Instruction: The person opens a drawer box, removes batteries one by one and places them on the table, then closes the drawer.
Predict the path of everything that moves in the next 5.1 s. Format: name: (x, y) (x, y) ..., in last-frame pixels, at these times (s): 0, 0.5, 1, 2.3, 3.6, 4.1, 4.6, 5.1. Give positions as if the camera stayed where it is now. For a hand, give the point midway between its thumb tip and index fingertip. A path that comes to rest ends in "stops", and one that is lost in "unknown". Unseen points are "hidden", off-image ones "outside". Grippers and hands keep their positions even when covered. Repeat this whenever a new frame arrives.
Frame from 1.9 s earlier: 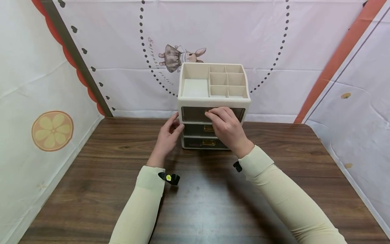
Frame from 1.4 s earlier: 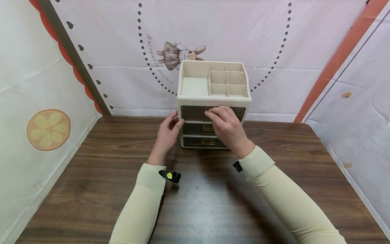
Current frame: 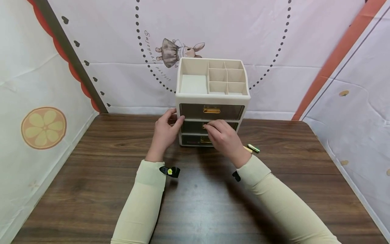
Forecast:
clear plastic drawer with gold handle: (206, 127) (205, 127) (204, 128) (210, 143) (209, 146) stops
right hand: (204, 127) (202, 126) (203, 127) (202, 155) (202, 161) (203, 164) (201, 163) (198, 149)

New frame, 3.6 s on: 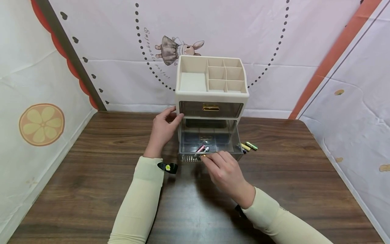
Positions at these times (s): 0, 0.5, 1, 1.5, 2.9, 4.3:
pink and black battery: (200, 149) (200, 149) (200, 149) (200, 149) hidden (200, 138)
right hand: (201, 158) (203, 160) (200, 159) (197, 146) (194, 151) (197, 139)

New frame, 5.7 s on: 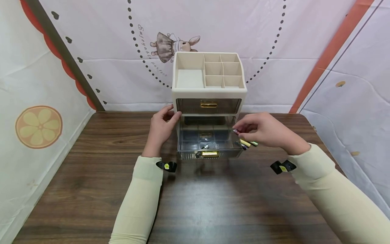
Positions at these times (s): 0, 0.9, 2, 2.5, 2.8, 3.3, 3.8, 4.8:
pink and black battery: (236, 132) (253, 136) (252, 149) (251, 149) (251, 149) (251, 149) (254, 151) (254, 151)
right hand: (234, 134) (251, 138) (251, 150) (250, 151) (249, 150) (249, 150) (249, 145) (239, 131)

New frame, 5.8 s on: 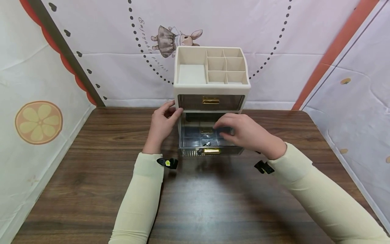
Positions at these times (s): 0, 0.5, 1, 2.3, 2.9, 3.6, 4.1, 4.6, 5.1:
black battery: (205, 146) (205, 146) (205, 146) (201, 144) (205, 138) (218, 132) (229, 129) (243, 128) (251, 128)
right hand: (215, 132) (206, 136) (203, 142) (200, 145) (204, 139) (216, 133) (228, 131) (241, 130) (250, 131)

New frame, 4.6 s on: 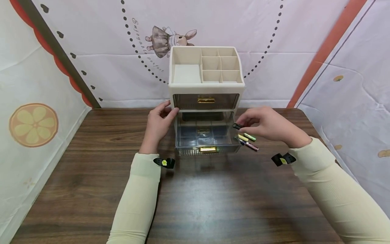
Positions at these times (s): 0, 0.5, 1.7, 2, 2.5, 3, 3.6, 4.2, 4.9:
black battery: (238, 127) (246, 126) (254, 135) (254, 137) (254, 142) stops
right hand: (236, 129) (245, 129) (254, 136) (255, 140) (254, 142) (255, 143) (254, 143) (253, 140) (245, 131)

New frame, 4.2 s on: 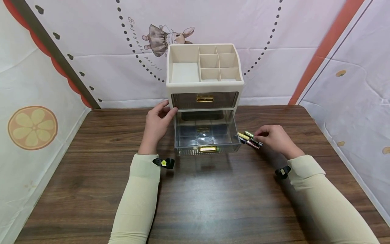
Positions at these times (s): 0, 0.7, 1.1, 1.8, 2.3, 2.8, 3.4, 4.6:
right hand: (253, 138) (245, 129) (239, 127) (220, 130) (210, 137) (207, 144) (206, 146) (206, 140)

